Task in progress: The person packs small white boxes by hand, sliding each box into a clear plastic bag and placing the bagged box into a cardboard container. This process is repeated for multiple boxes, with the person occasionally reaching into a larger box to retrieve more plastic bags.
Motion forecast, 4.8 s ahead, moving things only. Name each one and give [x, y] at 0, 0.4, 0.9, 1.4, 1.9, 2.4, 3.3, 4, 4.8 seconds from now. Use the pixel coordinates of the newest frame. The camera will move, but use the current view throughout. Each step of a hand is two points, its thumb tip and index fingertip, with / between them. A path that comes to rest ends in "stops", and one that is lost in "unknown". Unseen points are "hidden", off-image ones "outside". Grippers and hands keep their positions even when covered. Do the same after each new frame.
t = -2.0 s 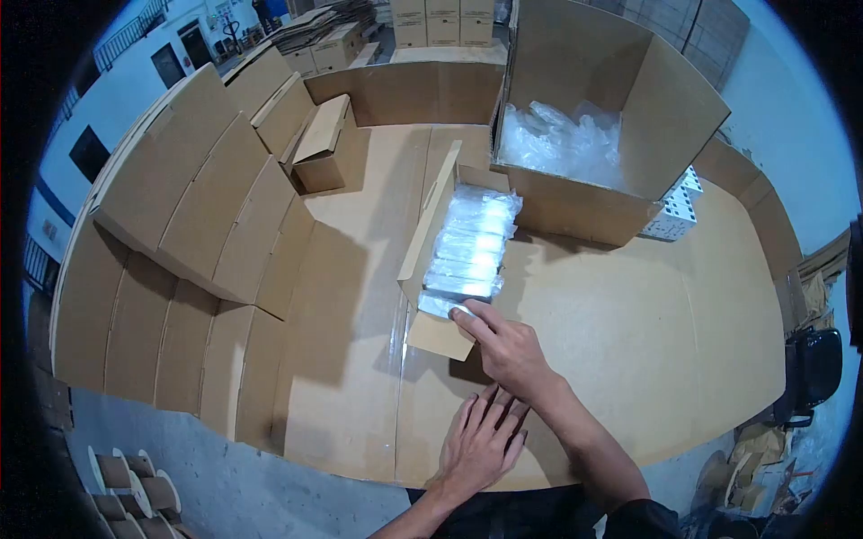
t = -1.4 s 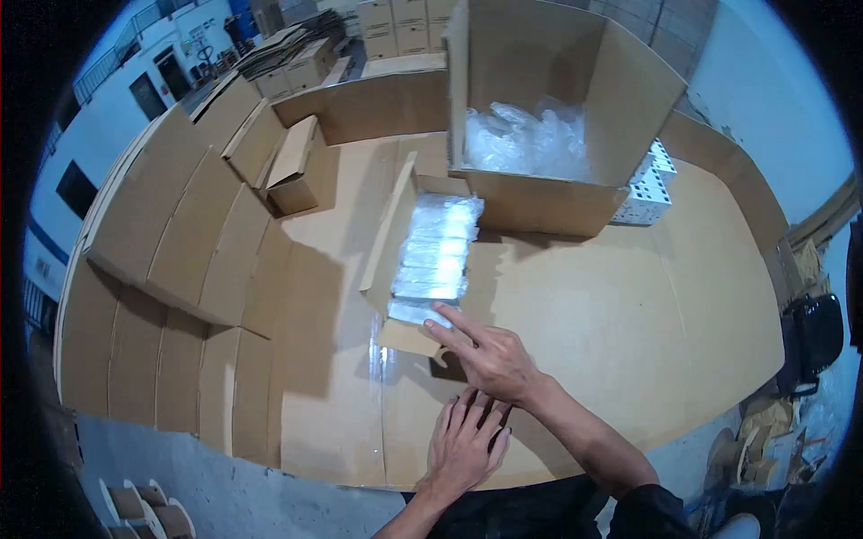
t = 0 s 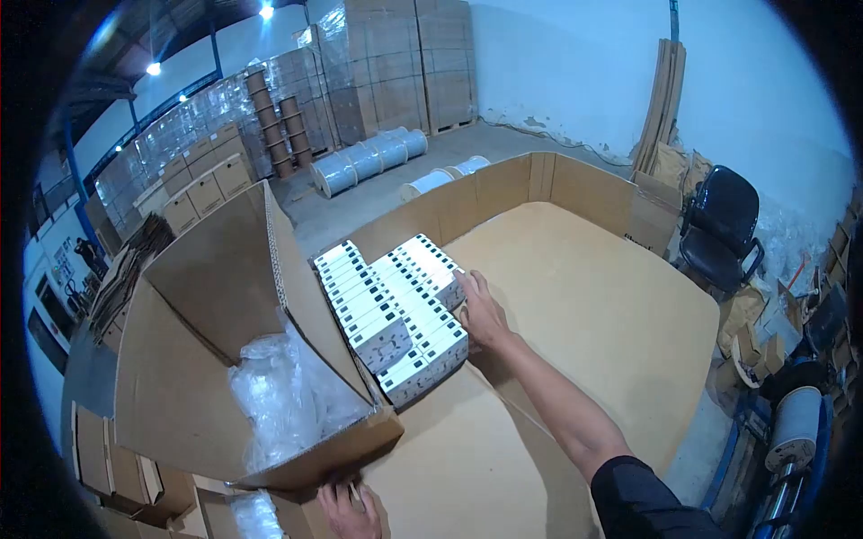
small white box with red logo: [453, 292] [455, 291] [459, 299] [511, 353] [462, 443] [380, 500] [370, 498] [364, 506] [364, 506]
left hand: [365, 489]/[353, 476] [363, 489]/[350, 478] [366, 498]/[354, 483] [365, 509]/[356, 493] [363, 499]/[364, 490] [342, 497]/[358, 501] [364, 514]/[349, 497] [235, 406]/[239, 411] [258, 363]/[255, 359]
right hand: [470, 310]/[462, 273] [473, 297]/[470, 274] [478, 298]/[470, 286] [524, 359]/[524, 343] [478, 445]/[478, 431] [403, 503]/[390, 491] [401, 500]/[394, 479] [422, 495]/[406, 464] [421, 495]/[408, 467]

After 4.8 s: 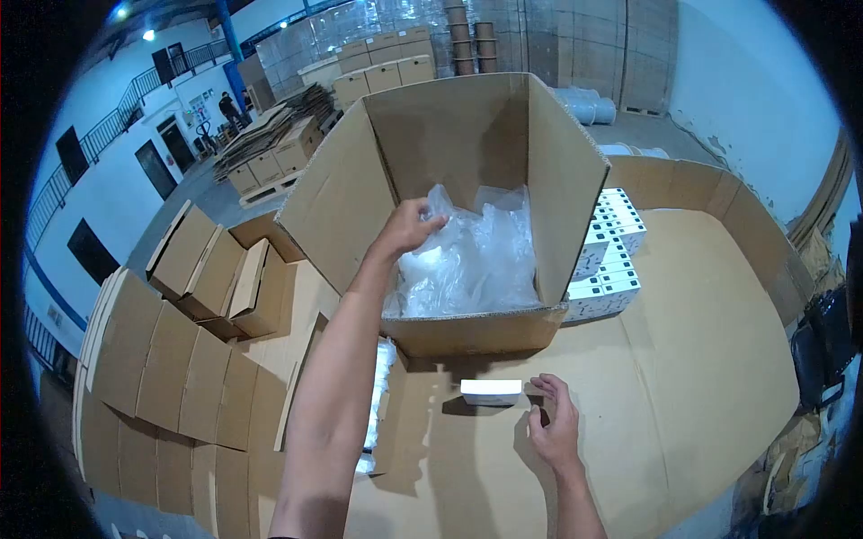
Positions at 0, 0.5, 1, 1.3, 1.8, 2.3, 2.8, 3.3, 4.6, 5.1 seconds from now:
clear plastic bag: [438, 216] [455, 233] [481, 435] [493, 436] [509, 440] [504, 452] [461, 423] [468, 441] [488, 448] [490, 443]
left hand: [450, 222]/[444, 219] [482, 240]/[480, 240] [495, 433]/[495, 427] [481, 430]/[476, 425] [472, 434]/[468, 438] [488, 444]/[482, 434] [438, 415]/[445, 409] [421, 413]/[423, 413] [460, 421]/[467, 423] [467, 428]/[472, 431]
right hand: [541, 407]/[547, 375] [549, 413]/[554, 384] [499, 449]/[503, 435] [526, 425]/[527, 426] [552, 417]/[552, 419] [534, 432]/[534, 432] [495, 449]/[499, 446] [510, 456]/[510, 448] [537, 422]/[535, 415] [539, 420]/[541, 416]

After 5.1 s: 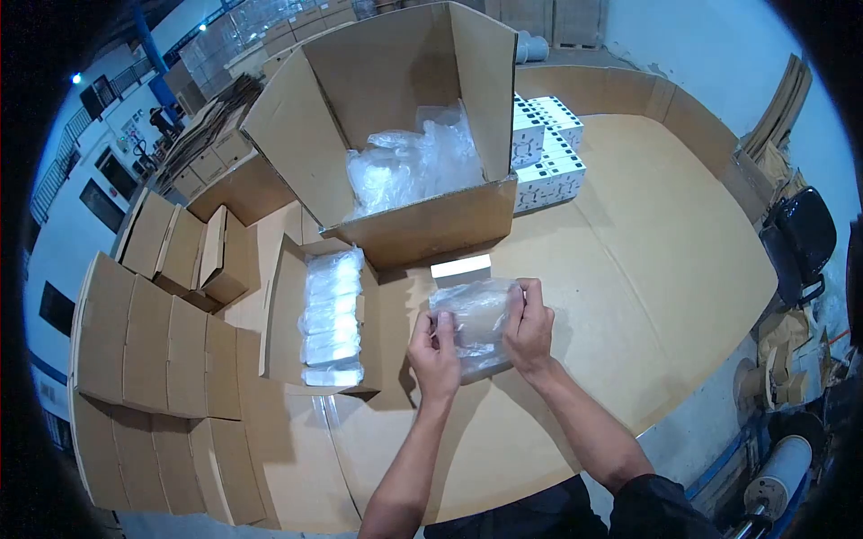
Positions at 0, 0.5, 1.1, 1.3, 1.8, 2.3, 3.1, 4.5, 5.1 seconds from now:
clear plastic bag: [473, 325] [468, 316] [492, 307] [470, 320] [469, 337] [451, 330] [475, 343] [463, 344] [470, 346]
left hand: [447, 312]/[453, 317] [451, 313]/[458, 319] [433, 311]/[441, 318] [431, 306]/[442, 312] [430, 310]/[440, 323] [409, 311]/[421, 318] [479, 323]/[442, 309] [471, 333]/[450, 317] [484, 347]/[463, 315]
right hand: [516, 289]/[516, 287] [516, 284]/[513, 288] [540, 275]/[536, 278] [517, 289]/[517, 289] [503, 290]/[497, 302] [475, 307]/[480, 308] [507, 302]/[501, 283] [488, 329]/[485, 318] [472, 318]/[466, 307]

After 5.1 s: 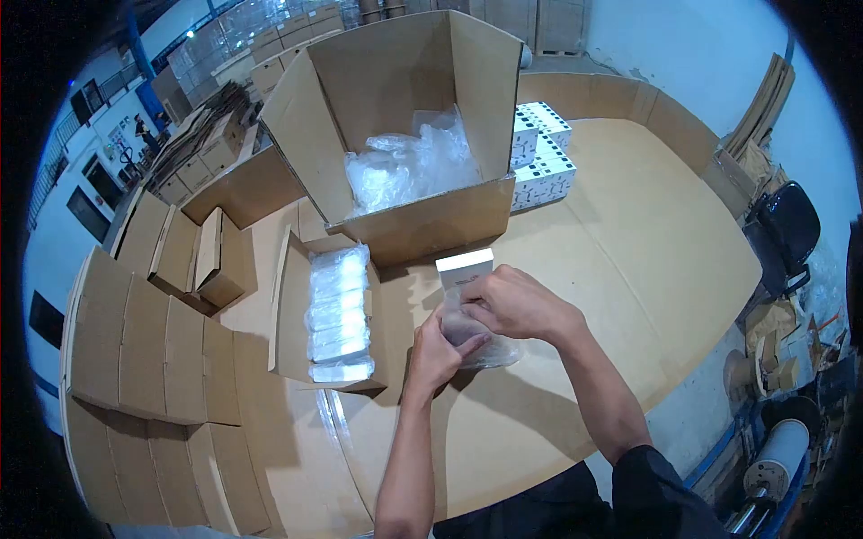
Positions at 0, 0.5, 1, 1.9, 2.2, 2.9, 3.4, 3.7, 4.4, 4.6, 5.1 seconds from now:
small white box with red logo: [464, 267] [464, 267] [464, 267] [486, 248] [491, 239] [486, 263] [478, 273] [476, 280] [465, 280] [466, 282] [469, 305]
left hand: [491, 337]/[468, 307] [487, 339]/[471, 311] [485, 334]/[466, 311] [484, 333]/[466, 312] [487, 337]/[470, 311] [486, 335]/[469, 315] [485, 333]/[466, 306] [484, 327]/[468, 301] [448, 294]/[454, 291] [436, 292]/[450, 294] [430, 289]/[447, 279]
right hand: [480, 307]/[473, 298] [475, 320]/[457, 308] [510, 265]/[503, 242] [513, 258]/[521, 230] [518, 254]/[528, 241] [520, 257]/[524, 247] [509, 261]/[514, 254] [506, 263]/[511, 259] [484, 301]/[484, 251] [487, 299]/[485, 253] [490, 280]/[481, 274]

